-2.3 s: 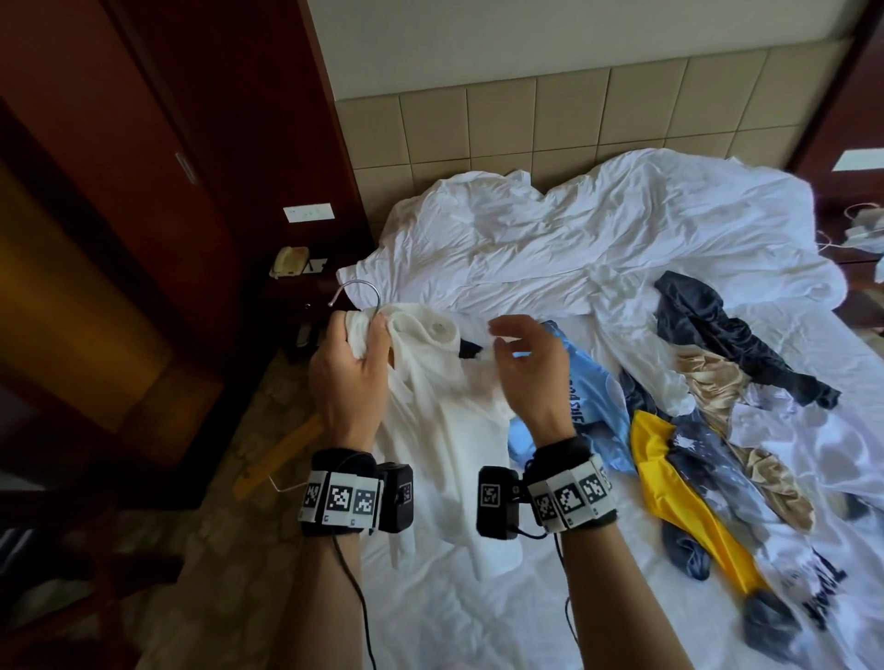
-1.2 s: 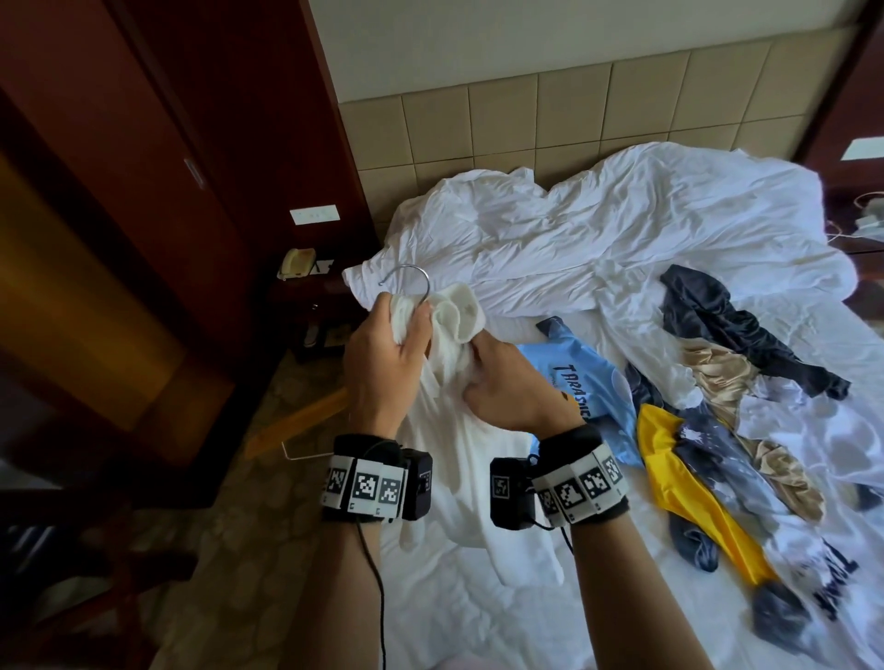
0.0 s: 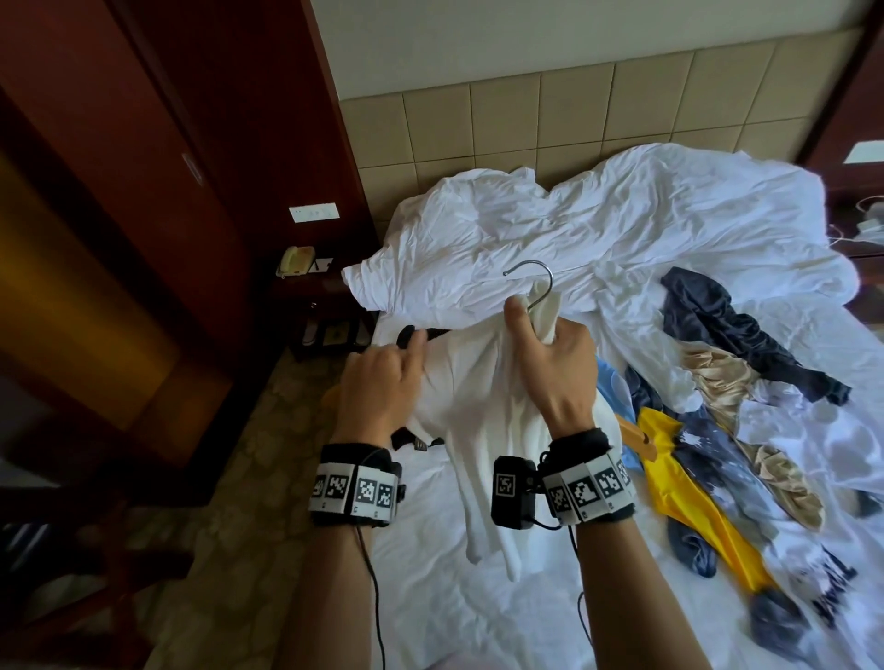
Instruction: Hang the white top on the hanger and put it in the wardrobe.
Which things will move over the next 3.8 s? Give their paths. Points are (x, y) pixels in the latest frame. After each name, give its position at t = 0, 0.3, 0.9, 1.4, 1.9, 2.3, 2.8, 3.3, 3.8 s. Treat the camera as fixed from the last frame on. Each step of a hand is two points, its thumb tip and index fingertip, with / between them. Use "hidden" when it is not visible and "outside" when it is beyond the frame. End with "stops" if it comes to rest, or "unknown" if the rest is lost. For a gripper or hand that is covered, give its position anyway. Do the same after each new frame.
white top: (477, 407) (467, 400) (459, 387) (459, 392) (449, 415) (436, 430) (456, 437) (447, 440) (430, 443)
wooden hanger: (536, 338) (531, 335) (535, 325) (563, 328) (521, 332) (515, 344) (496, 351) (451, 345) (371, 333)
left hand: (419, 334)/(406, 387) (363, 332)/(359, 377) (393, 331)/(398, 352) (326, 329)/(320, 347) (385, 330)/(385, 371) (309, 347)/(336, 365) (435, 324)/(428, 375) (392, 319)/(399, 384) (297, 325)/(333, 379)
right hand: (517, 297)/(541, 356) (519, 296)/(534, 353) (544, 290)/(527, 344) (564, 294)/(556, 341) (518, 290)/(519, 356) (560, 285)/(549, 358) (530, 287)/(522, 363) (515, 301)/(506, 366) (546, 314)/(540, 355)

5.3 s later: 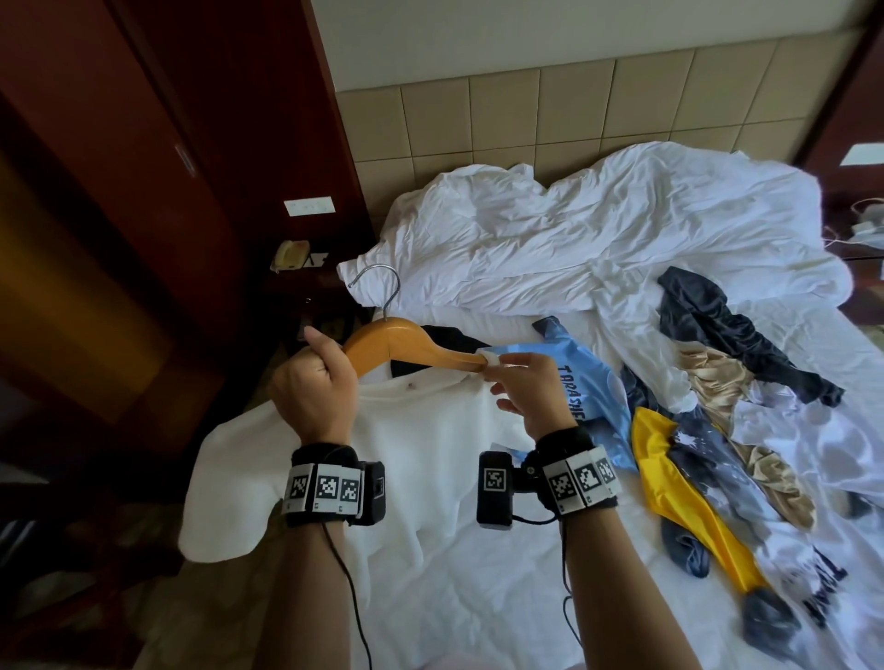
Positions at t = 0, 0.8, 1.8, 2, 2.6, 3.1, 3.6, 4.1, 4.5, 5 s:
white top: (407, 449) (430, 460) (446, 461) (452, 463) (470, 463) (472, 468) (434, 456) (340, 482) outside outside
wooden hanger: (391, 340) (390, 341) (467, 354) (498, 345) (533, 344) (519, 354) (465, 339) (340, 359) (135, 414) outside
left hand: (309, 329)/(337, 381) (306, 329)/(344, 375) (415, 331)/(424, 382) (398, 345)/(407, 385) (340, 364)/(357, 401) (387, 372)/(390, 422) (387, 343)/(407, 354) (350, 386)/(334, 336) (162, 450)/(188, 477) outside
right hand: (485, 364)/(493, 363) (518, 343)/(514, 375) (479, 304)/(485, 349) (514, 292)/(515, 340) (557, 290)/(554, 343) (539, 298)/(536, 345) (470, 285)/(474, 328) (340, 310)/(351, 347) (123, 333)/(137, 395) outside

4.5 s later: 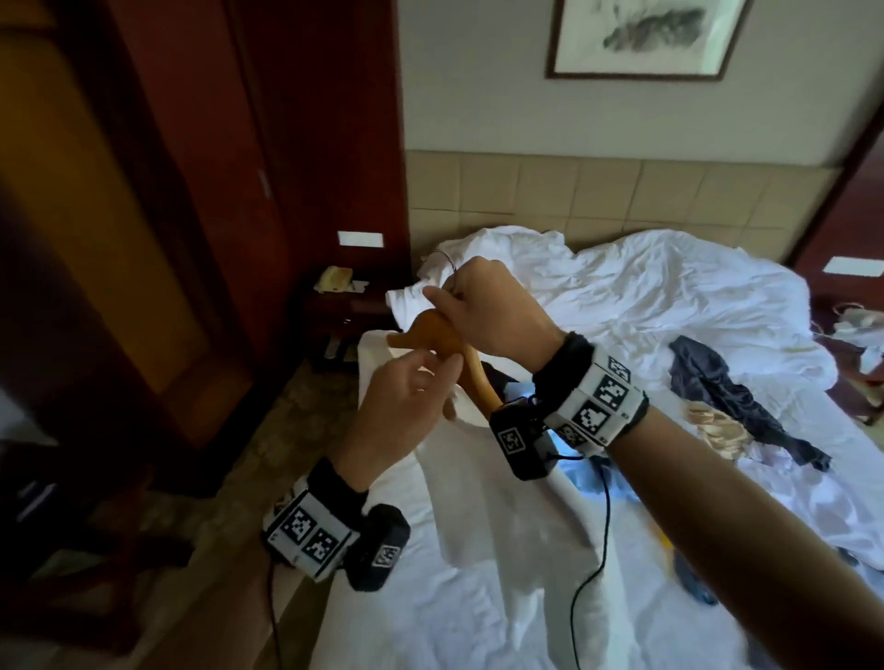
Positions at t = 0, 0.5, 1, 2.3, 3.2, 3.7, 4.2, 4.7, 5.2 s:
white top: (504, 518) outside hidden hidden hidden hidden hidden hidden hidden
wooden hanger: (439, 336) (62, 603) hidden hidden hidden hidden hidden hidden hidden
left hand: (455, 359)/(452, 383) (197, 620)/(201, 618) unknown
right hand: (431, 289)/(465, 320) (26, 494)/(67, 499) unknown

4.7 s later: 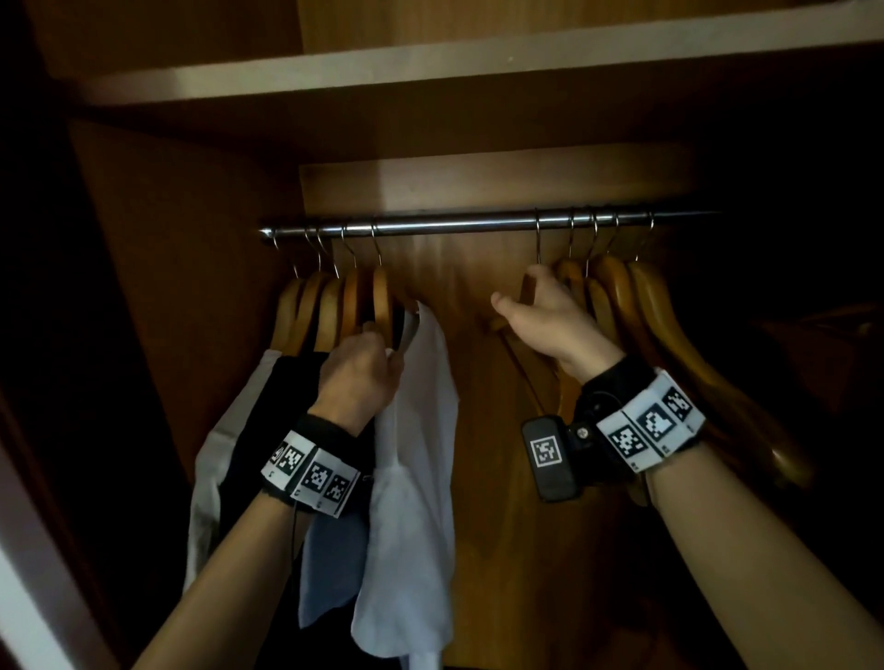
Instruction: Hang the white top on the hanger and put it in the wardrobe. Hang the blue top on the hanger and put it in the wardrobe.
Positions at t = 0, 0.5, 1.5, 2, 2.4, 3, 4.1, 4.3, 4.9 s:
white top: (412, 483) outside outside outside hidden hidden hidden hidden hidden
wooden hanger: (532, 287) (529, 299) (525, 401) outside hidden hidden hidden hidden hidden
left hand: (397, 346)/(380, 350) (404, 395)/(374, 338) (515, 424)/(498, 342) outside unknown
right hand: (494, 289)/(534, 261) (509, 364)/(545, 279) (625, 524)/(615, 420) unknown

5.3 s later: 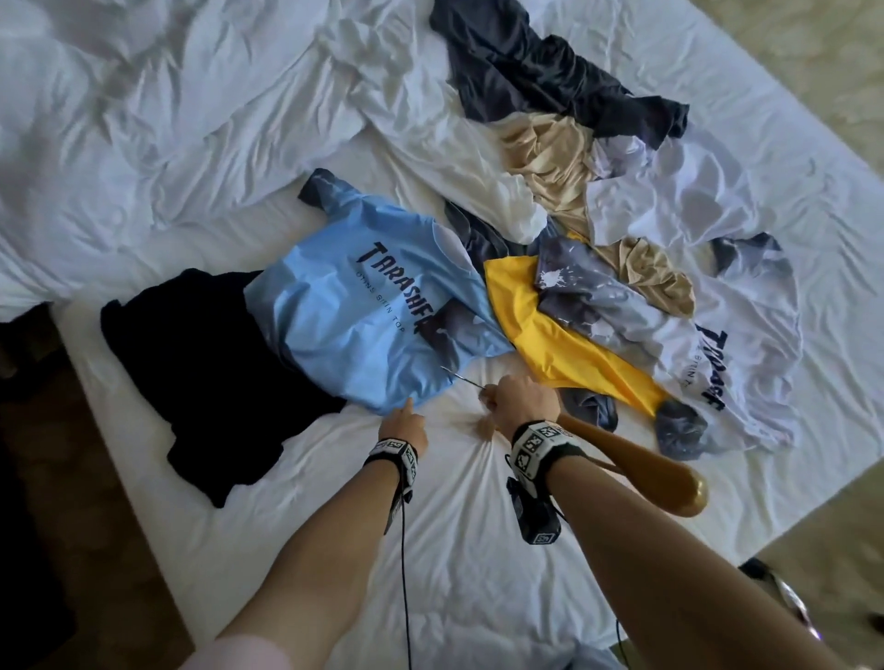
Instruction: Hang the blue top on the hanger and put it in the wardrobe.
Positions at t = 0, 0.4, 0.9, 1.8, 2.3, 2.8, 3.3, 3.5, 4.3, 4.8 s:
wooden hanger: (504, 401) (520, 386) (526, 426) (629, 589) outside hidden hidden hidden hidden hidden
light blue printed top: (376, 301) (375, 297) (379, 350) (463, 655) outside outside outside outside outside outside
left hand: (417, 428)/(420, 419) (415, 418)/(414, 400) (407, 420)/(393, 432) outside unknown
right hand: (498, 397)/(504, 400) (519, 381)/(527, 391) (515, 418)/(527, 429) (609, 615)/(591, 593) outside unknown

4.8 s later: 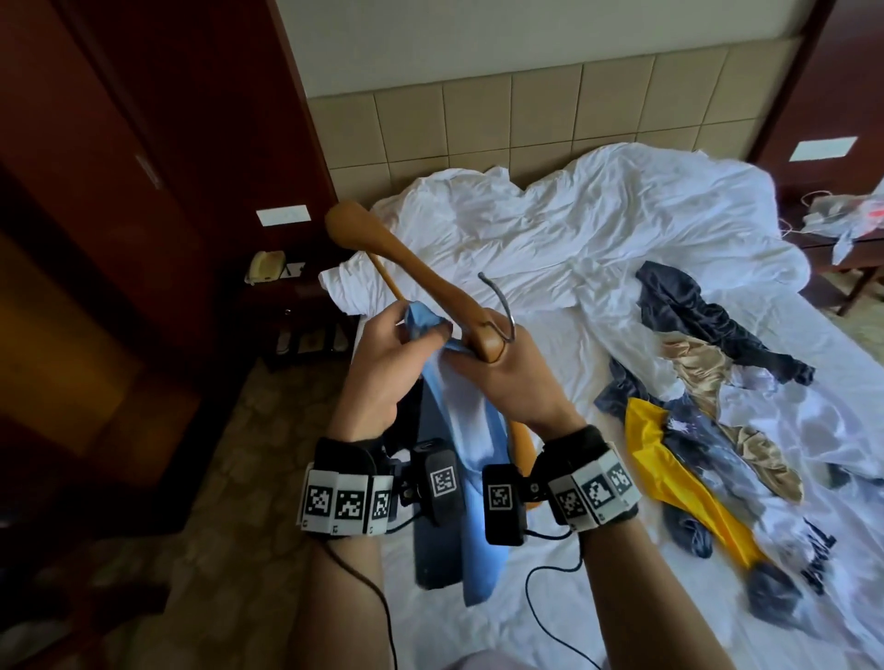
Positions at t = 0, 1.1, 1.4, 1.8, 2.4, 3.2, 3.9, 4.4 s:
wooden hanger: (479, 329) (517, 323) (529, 321) (523, 328) (533, 342) (480, 355) (546, 345) (565, 324)
light blue printed top: (463, 428) (485, 431) (490, 424) (476, 433) (408, 508) (411, 459) (482, 358) (507, 352)
left hand: (442, 330)/(438, 333) (454, 342)/(447, 344) (440, 341)/(442, 340) (422, 332)/(422, 351) (347, 363)/(346, 374) (390, 351)/(395, 369) (444, 309)/(415, 272) (500, 312)/(509, 297)
right hand: (449, 353)/(462, 347) (491, 344)/(512, 348) (499, 337)/(520, 342) (498, 332)/(518, 351) (509, 334)/(533, 376) (482, 327)/(503, 393) (569, 305)/(543, 370) (601, 289)/(545, 350)

